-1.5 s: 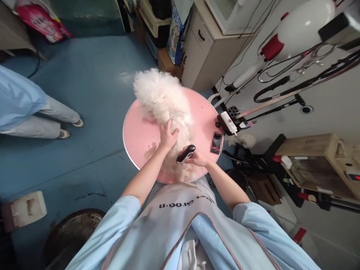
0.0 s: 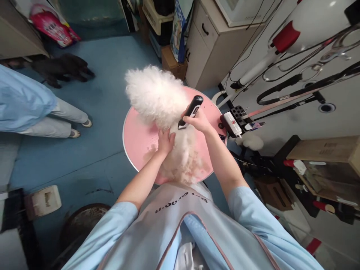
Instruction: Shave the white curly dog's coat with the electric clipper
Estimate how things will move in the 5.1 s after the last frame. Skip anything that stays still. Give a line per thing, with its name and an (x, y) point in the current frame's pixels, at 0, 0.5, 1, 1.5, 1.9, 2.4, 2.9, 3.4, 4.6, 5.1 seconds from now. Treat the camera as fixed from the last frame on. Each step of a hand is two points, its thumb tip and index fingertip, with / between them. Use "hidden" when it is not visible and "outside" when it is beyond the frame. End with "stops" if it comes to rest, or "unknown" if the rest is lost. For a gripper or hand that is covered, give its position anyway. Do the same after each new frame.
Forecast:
black and white electric clipper: (191, 112) (192, 115) (206, 148) (209, 144) (193, 113) (196, 105) (198, 105) (202, 110) (204, 125) (201, 155)
white curly dog: (169, 117) (169, 121) (174, 130) (179, 141) (180, 139) (179, 140) (179, 137) (178, 133) (178, 135) (178, 130)
right hand: (185, 120)/(186, 117) (186, 124)/(188, 120) (199, 151)/(199, 145) (205, 149)/(203, 142) (187, 117)/(190, 112) (191, 111)/(192, 103) (192, 113)/(193, 105) (196, 117)/(197, 109) (201, 129)/(202, 122) (198, 159)/(198, 151)

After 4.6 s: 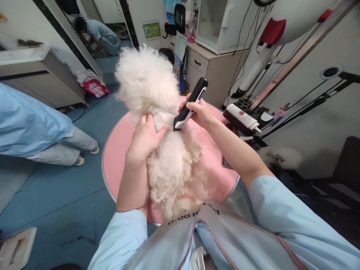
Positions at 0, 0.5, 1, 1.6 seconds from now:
black and white electric clipper: (191, 103) (194, 150) (195, 171) (189, 185)
left hand: (166, 125)/(154, 115) (160, 115)/(152, 117) (162, 129)/(149, 114) (167, 129)/(149, 117)
right hand: (186, 106)/(189, 101) (189, 156)/(189, 146) (184, 180)/(188, 167) (178, 197)/(179, 182)

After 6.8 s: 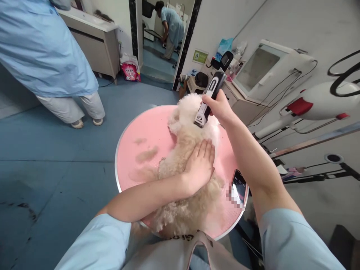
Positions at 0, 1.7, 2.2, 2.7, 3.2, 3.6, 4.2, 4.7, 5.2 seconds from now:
black and white electric clipper: hidden (181, 141) (173, 154) (193, 184) (225, 197) (248, 121) (222, 126) (220, 138) (222, 151)
white curly dog: (192, 146) hidden hidden (197, 144) (197, 144) (202, 154) (191, 151) (188, 150) (188, 146)

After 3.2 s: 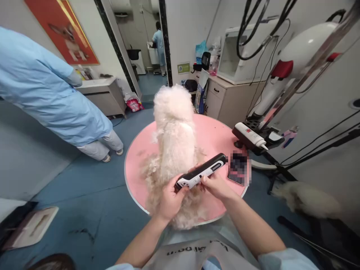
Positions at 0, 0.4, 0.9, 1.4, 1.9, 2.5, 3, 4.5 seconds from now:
black and white electric clipper: (201, 172) (209, 105) (195, 118) (197, 128) (200, 138) (207, 141) (205, 148) (202, 138)
left hand: (186, 186)/(184, 178) (192, 137)/(183, 126) (184, 140)/(173, 128) (179, 136)/(166, 127) (178, 135)/(168, 126) (179, 130)/(174, 125) unknown
right hand: (203, 177)/(196, 167) (200, 109)/(203, 109) (189, 122)/(190, 123) (192, 135)/(193, 135) (196, 145)/(196, 143) (201, 144)/(201, 143) (200, 150)/(200, 149) (198, 142)/(196, 141)

